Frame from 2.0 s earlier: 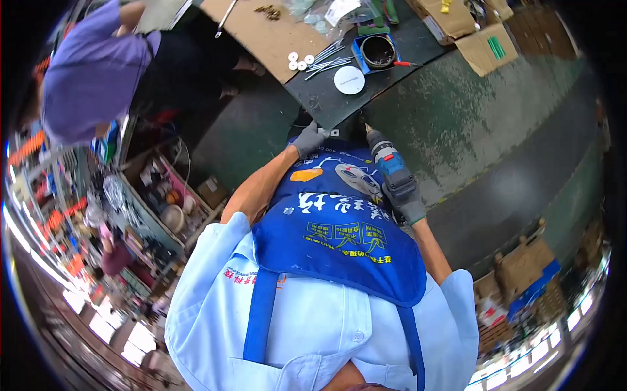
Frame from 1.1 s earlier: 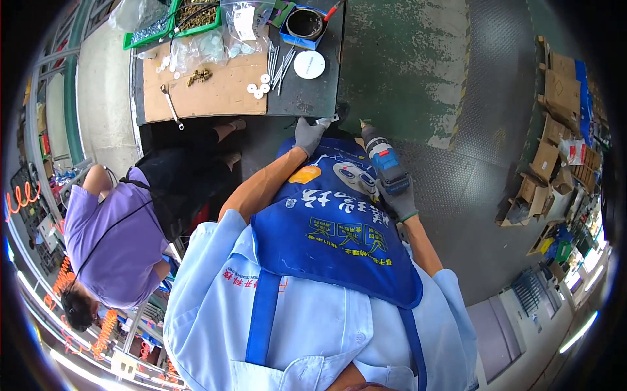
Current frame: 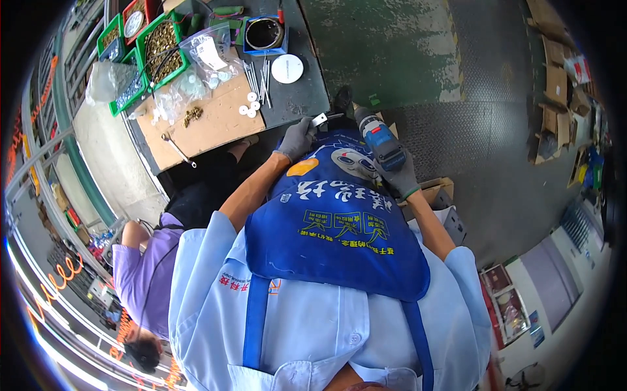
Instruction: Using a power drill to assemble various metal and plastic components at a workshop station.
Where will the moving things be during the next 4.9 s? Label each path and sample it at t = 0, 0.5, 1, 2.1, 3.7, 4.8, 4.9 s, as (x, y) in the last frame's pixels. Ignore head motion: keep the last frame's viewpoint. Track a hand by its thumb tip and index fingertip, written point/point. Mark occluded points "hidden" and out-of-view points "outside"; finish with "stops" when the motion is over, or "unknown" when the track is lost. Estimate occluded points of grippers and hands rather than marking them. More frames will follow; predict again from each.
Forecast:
blue cordless drill: (380, 140) (371, 153) (368, 153) (358, 145) (369, 133) stops
metal bracket assembly with flat lever: (319, 120) (328, 112) (332, 111) (334, 113) (338, 118) stops
left hand: (315, 128)/(313, 124) (324, 123)/(316, 118) (326, 124)/(322, 110) (331, 112)/(331, 95) (337, 113)/(338, 100) stops
right hand: (373, 164)/(379, 149) (362, 173)/(370, 157) (355, 174)/(369, 154) (351, 166)/(361, 151) (363, 153)/(368, 141) stops

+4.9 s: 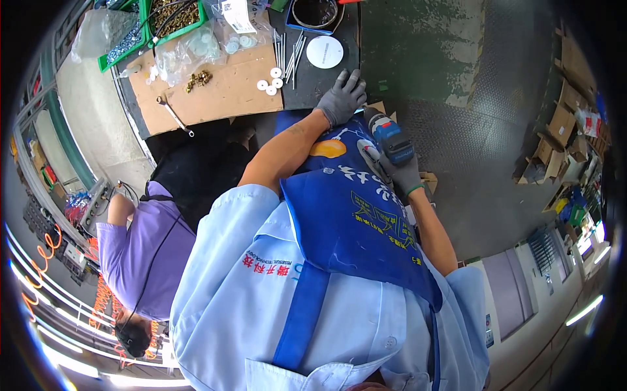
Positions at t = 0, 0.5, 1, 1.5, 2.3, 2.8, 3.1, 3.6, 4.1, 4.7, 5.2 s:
blue cordless drill: (390, 138) (394, 133) (393, 133) (394, 131) (394, 134) (392, 137) (392, 137) (390, 137) (385, 138) (368, 143) (376, 140)
right hand: (380, 157)/(385, 146) (382, 156)/(386, 143) (382, 156)/(389, 139) (382, 155)/(390, 140) (380, 154)/(389, 144) (378, 155)/(386, 147) (379, 155)/(385, 143) (378, 155)/(385, 140) (372, 154)/(380, 147) (364, 164)/(372, 151) (365, 160)/(373, 147)

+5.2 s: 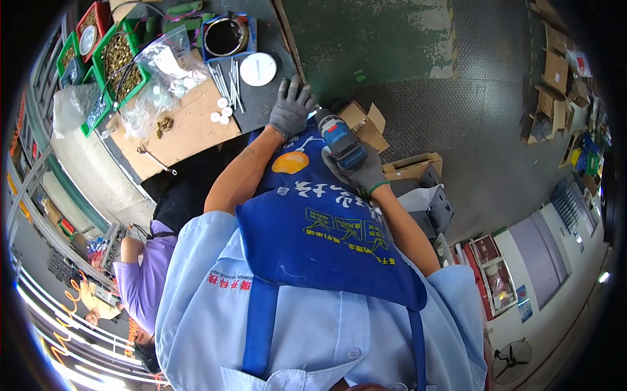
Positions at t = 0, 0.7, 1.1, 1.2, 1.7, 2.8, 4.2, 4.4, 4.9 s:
blue cordless drill: (340, 139) (347, 134) (368, 145) (368, 149) (378, 165) (372, 168) (371, 195) (375, 195) (367, 177)
metal bracket assembly with flat lever: (312, 114) (317, 108) (318, 105) (319, 105) (313, 108) (331, 133) (339, 140) (339, 141) (343, 154)
left hand: (311, 108)/(312, 95) (313, 104)/(315, 89) (311, 110)/(316, 89) (312, 110)/(316, 89) (309, 109)/(308, 95) (341, 103)/(346, 108) (354, 91)/(348, 114) (354, 91)/(348, 115) (361, 108)/(359, 123)
right hand: (331, 163)/(340, 147) (340, 157)/(347, 148) (356, 167)/(361, 156) (355, 172)/(360, 159) (361, 185)/(365, 176) (359, 185)/(363, 176) (356, 214)/(375, 196) (358, 213)/(375, 195) (357, 194)/(370, 178)

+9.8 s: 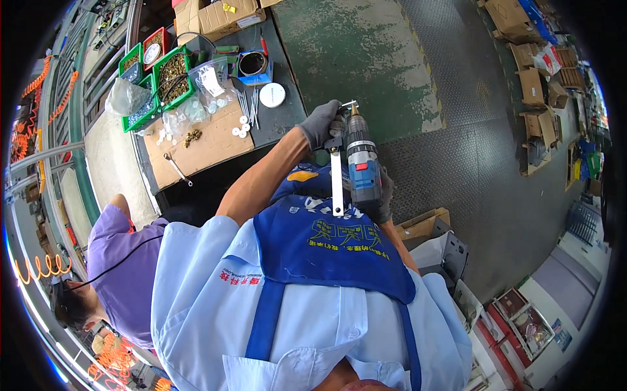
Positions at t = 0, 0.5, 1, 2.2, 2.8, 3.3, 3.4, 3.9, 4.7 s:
blue cordless drill: (363, 161) (361, 158) (346, 150) (333, 130) (336, 136) (341, 139) (340, 135) (336, 133) (340, 142)
metal bracket assembly with flat lever: (335, 144) (328, 143) (319, 143) (296, 112) (291, 109) stops
left hand: (341, 105)/(344, 114) (331, 109)/(335, 120) (312, 144)/(311, 144) (315, 126)/(311, 133) (321, 118)/(314, 128) (329, 121)/(324, 127) (326, 115)/(322, 123) (320, 121)/(313, 125) (318, 123)/(310, 127)
right hand: (355, 182)/(364, 167) (350, 181)/(359, 163) (335, 163)/(344, 155) (327, 146)/(330, 143) (337, 158)/(339, 146) (355, 147)/(352, 131) (357, 142)/(350, 123) (349, 145)/(344, 127) (348, 155)/(350, 138)

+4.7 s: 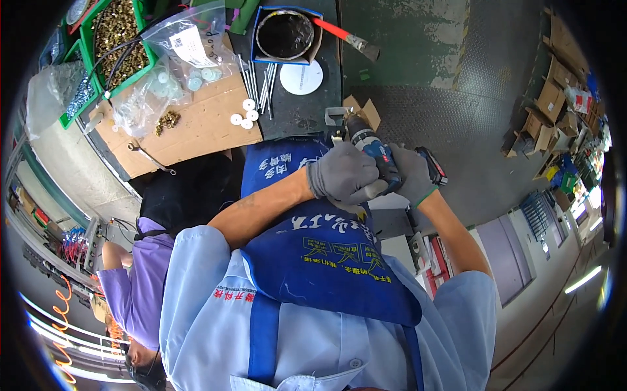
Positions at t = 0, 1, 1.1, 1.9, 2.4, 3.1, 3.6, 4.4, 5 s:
blue cordless drill: (374, 154) (384, 159) (384, 159) (387, 157) (384, 162) stops
left hand: (378, 185)/(364, 183) (383, 192)/(361, 187) (383, 192)/(362, 187) (384, 190)/(369, 188) (378, 198)/(365, 196) (381, 197)/(366, 192) (380, 199)/(361, 195) stops
right hand: (381, 179)/(387, 153) (395, 174)/(399, 149) (395, 174)/(399, 149) (401, 170)/(398, 144) (391, 175)/(395, 149) (392, 175)/(395, 148) (394, 173)/(398, 151) (394, 178)/(396, 143) (390, 174)/(393, 145)

